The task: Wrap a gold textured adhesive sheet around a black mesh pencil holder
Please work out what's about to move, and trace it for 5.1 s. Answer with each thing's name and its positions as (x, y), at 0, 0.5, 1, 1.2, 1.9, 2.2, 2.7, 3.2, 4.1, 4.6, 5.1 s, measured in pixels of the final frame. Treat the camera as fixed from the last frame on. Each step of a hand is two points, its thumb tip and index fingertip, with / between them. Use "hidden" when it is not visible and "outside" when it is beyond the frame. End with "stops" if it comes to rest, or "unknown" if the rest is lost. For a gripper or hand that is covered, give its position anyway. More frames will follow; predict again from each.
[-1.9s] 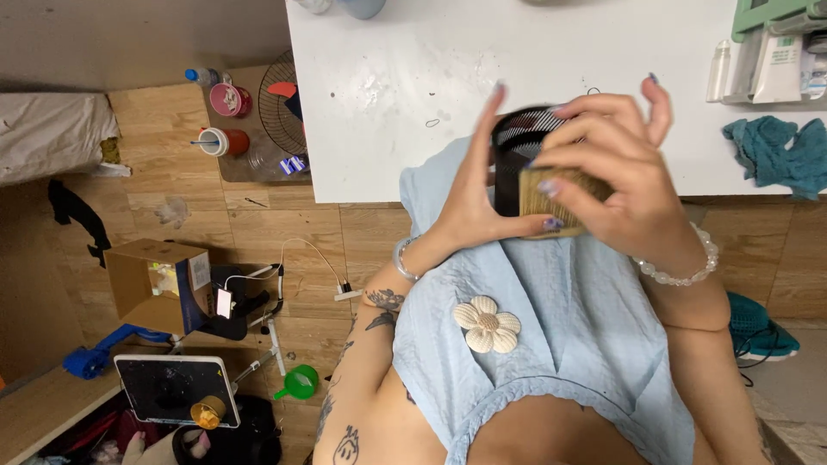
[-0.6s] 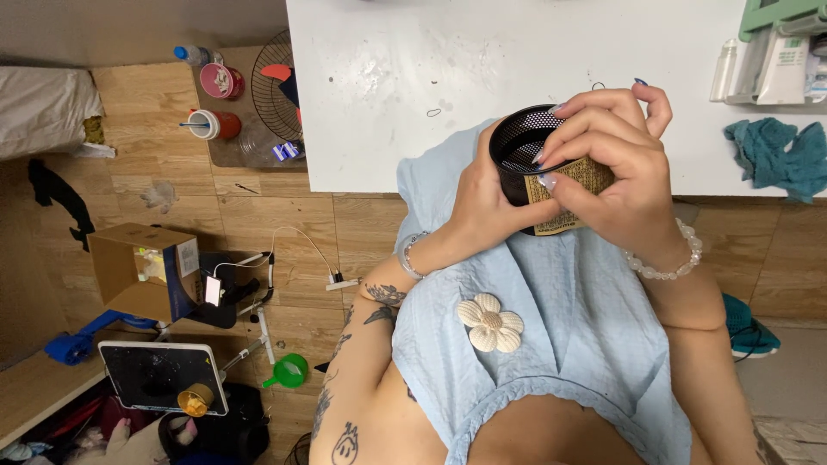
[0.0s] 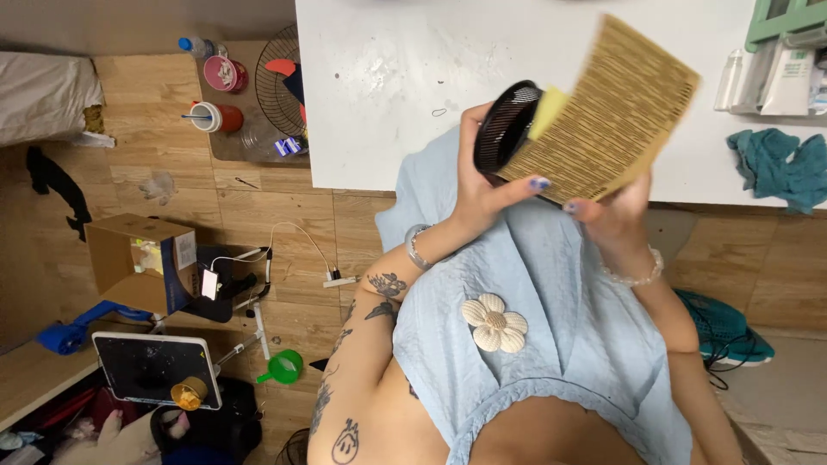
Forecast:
black mesh pencil holder: (517, 136) (520, 129) (539, 125) (539, 128) (550, 149) (543, 139) (548, 132) (544, 131) (524, 123) (512, 129) (535, 138)
gold adhesive sheet with yellow backing: (605, 119) (610, 150) (623, 171) (622, 176) (639, 229) (634, 207) (637, 211) (633, 218) (626, 134) (600, 115) (549, 111)
left hand: (540, 179)/(500, 102) (505, 170)/(500, 67) (511, 163)/(506, 76) (513, 168)/(509, 78) (521, 192)/(520, 93) (517, 183)/(513, 89) (529, 173)/(519, 84) (523, 176)/(513, 85) (500, 160)/(494, 167) (528, 185)/(501, 176) (523, 183)/(517, 177)
right hand: (551, 199)/(614, 112) (534, 194)/(592, 143) (540, 196)/(620, 139) (539, 199)/(619, 140) (534, 222)/(604, 158) (530, 214)/(611, 145) (529, 207)/(618, 146) (521, 199)/(612, 143) (554, 197)/(630, 132) (556, 194)/(604, 121) (577, 174)/(609, 160)

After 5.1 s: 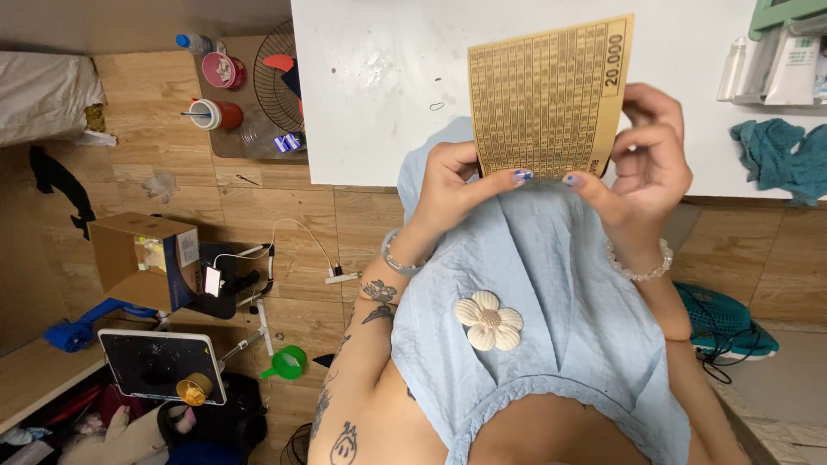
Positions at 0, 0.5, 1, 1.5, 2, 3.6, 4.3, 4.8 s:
black mesh pencil holder: (533, 131) (557, 140) (572, 198) (575, 236) (550, 147) (524, 112) (546, 104) (557, 111)
gold adhesive sheet with yellow backing: (548, 103) (565, 192) (547, 298) (546, 324) (571, 175) (582, 95) (602, 109) (617, 71)
left hand: (521, 177)/(516, 172) (519, 208)/(504, 199) (500, 253)/(487, 245) (508, 257)/(480, 268) (531, 201)/(501, 204) (599, 35)/(601, 51) unknown
right hand: (576, 168)/(609, 153) (562, 195)/(617, 109) (613, 210)/(652, 217) (678, 242)/(667, 231) (563, 194)/(594, 121) (556, 172)/(556, 113) (535, 183)/(576, 101) (590, 142)/(637, 80)

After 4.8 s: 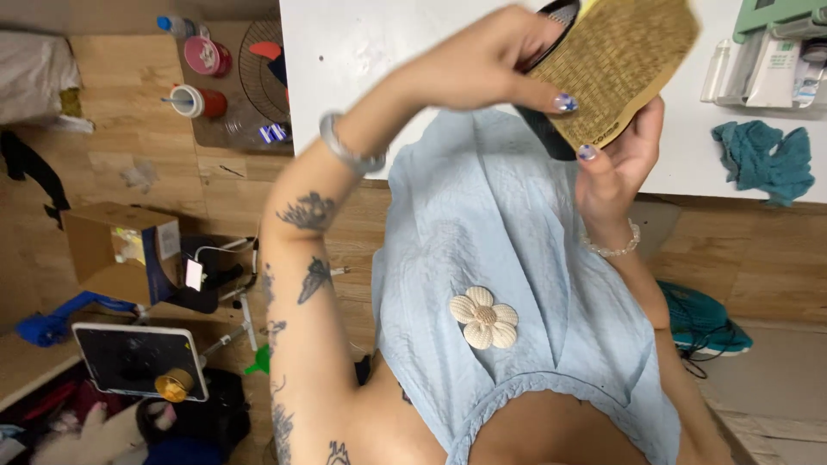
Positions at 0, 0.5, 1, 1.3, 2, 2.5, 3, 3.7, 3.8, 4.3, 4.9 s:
black mesh pencil holder: (553, 110) (551, 129) (543, 137) (548, 147) (532, 182) (524, 149) (524, 164) (528, 154) (527, 154) (505, 133) (524, 140)
gold adhesive sheet with yellow backing: (614, 71) (585, 206) (560, 236) (564, 247) (587, 227) (538, 120) (532, 130) (542, 134) (541, 134) (567, 132) (588, 140)
left hand: (568, 107)/(556, 86) (516, 185)/(495, 177) (505, 180)/(490, 188) (507, 188)/(514, 187) (499, 241)/(511, 232) (504, 184)/(497, 182) (499, 180)/(503, 161) (516, 180)/(508, 169) (514, 182)/(509, 171) (520, 166)/(515, 171) (533, 197)/(545, 175)
right hand: (584, 142)/(631, 81) (585, 207)/(590, 162) (614, 262)/(622, 233) (589, 237)/(594, 226) (621, 159)/(636, 156) (623, 150)/(656, 56) (544, 195)/(587, 92) (566, 171)/(582, 100) (552, 181)/(584, 93) (565, 166)/(594, 108) (587, 168)/(622, 117)

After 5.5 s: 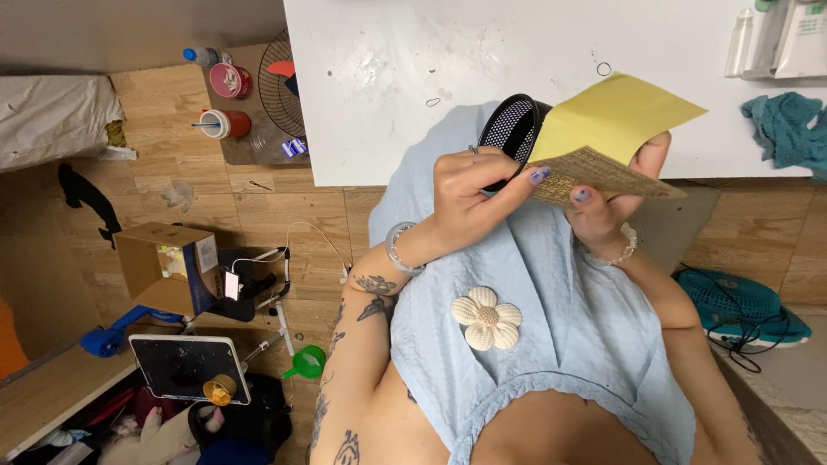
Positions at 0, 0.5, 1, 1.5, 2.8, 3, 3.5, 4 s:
black mesh pencil holder: (523, 136) (549, 139) (555, 140) (510, 115) (503, 141) (500, 133) (536, 115) (543, 96)
gold adhesive sheet with yellow backing: (601, 149) (604, 174) (598, 171) (568, 140) (556, 119) (550, 120) (568, 167) (559, 160)
left hand: (537, 172)/(522, 193) (535, 199)/(528, 194) (536, 184)/(500, 196) (533, 158)/(478, 177) (534, 188)/(534, 140) (531, 172)/(527, 129) (518, 163)/(513, 130) (527, 151)/(516, 96)
right hand: (576, 182)/(647, 112) (611, 132)/(612, 103) (599, 165)/(616, 123) (586, 160)/(600, 98) (581, 124)/(591, 78) (584, 128)/(588, 121) (621, 166)/(595, 183) (676, 135)/(681, 100)

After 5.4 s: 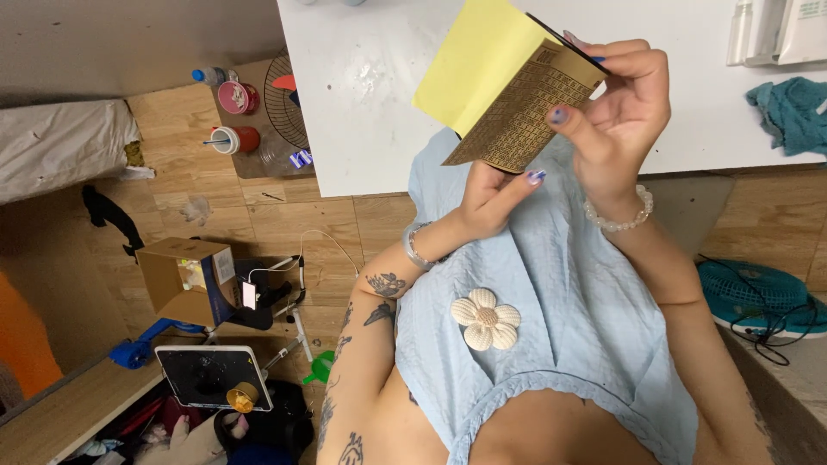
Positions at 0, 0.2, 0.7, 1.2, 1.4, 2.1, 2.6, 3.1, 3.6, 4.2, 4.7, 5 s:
black mesh pencil holder: (536, 90) (533, 88) (532, 72) (541, 84) (539, 83) (534, 110) (517, 116) (518, 111) (520, 110) (524, 123) (523, 120) (514, 119)
gold adhesive sheet with yellow backing: (510, 93) (511, 88) (501, 95) (502, 108) (498, 104) (499, 101) (493, 103) (494, 111) (495, 111) (508, 115) (502, 116) (500, 102)
left hand: (537, 171)/(548, 154) (534, 164)/(536, 160) (525, 160)/(528, 166) (527, 181)/(518, 198) (523, 175)/(529, 164) (521, 176)/(523, 154) (507, 159)/(511, 156) (511, 168)/(485, 199) (510, 165)/(485, 192) (518, 174)/(492, 197) (518, 173)/(494, 197) (501, 163)/(475, 186)
right hand: (552, 101)/(604, 67) (574, 71)/(598, 69) (581, 92)/(581, 65) (580, 99)/(591, 88) (596, 82)/(582, 82) (593, 83)/(594, 95) (576, 109)/(574, 103) (574, 103)/(579, 108) (572, 78)/(581, 104) (574, 78)/(590, 113) (576, 97)/(589, 124) (560, 135)/(570, 75)

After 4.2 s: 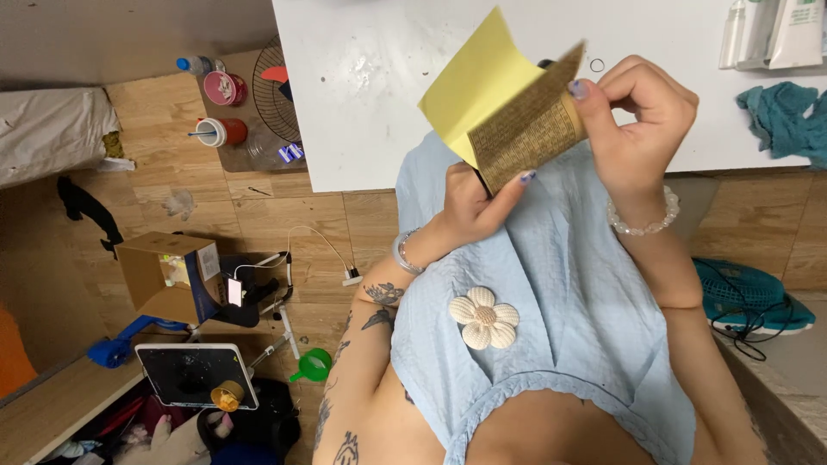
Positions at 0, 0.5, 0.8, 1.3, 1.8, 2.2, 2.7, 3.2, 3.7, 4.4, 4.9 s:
black mesh pencil holder: (527, 121) (525, 119) (517, 117) (513, 107) (520, 110) (507, 129) (544, 144) (553, 143) (552, 143) (503, 136) (493, 136)
gold adhesive sheet with yellow backing: (510, 114) (505, 114) (503, 100) (576, 93) (589, 138) (581, 117) (567, 124) (563, 120) (569, 120) (568, 122) (562, 120)
left hand: (520, 173)/(492, 196) (521, 173)/(495, 196) (503, 162)/(476, 185) (508, 153)/(508, 130) (509, 156)/(505, 173) (530, 177)/(516, 165) (536, 181)/(529, 168) (537, 186)/(533, 178) (530, 162)/(486, 183) (524, 172)/(491, 185) (526, 180)/(514, 176)
right hand: (578, 77)/(593, 113) (580, 96)/(592, 124) (565, 135)/(575, 74) (592, 155)/(645, 64) (587, 189)/(658, 99) (593, 182)/(667, 78) (589, 184)/(636, 78) (591, 178)/(629, 76) (585, 182)/(624, 81) (563, 181)/(604, 91) (582, 165)/(596, 107)

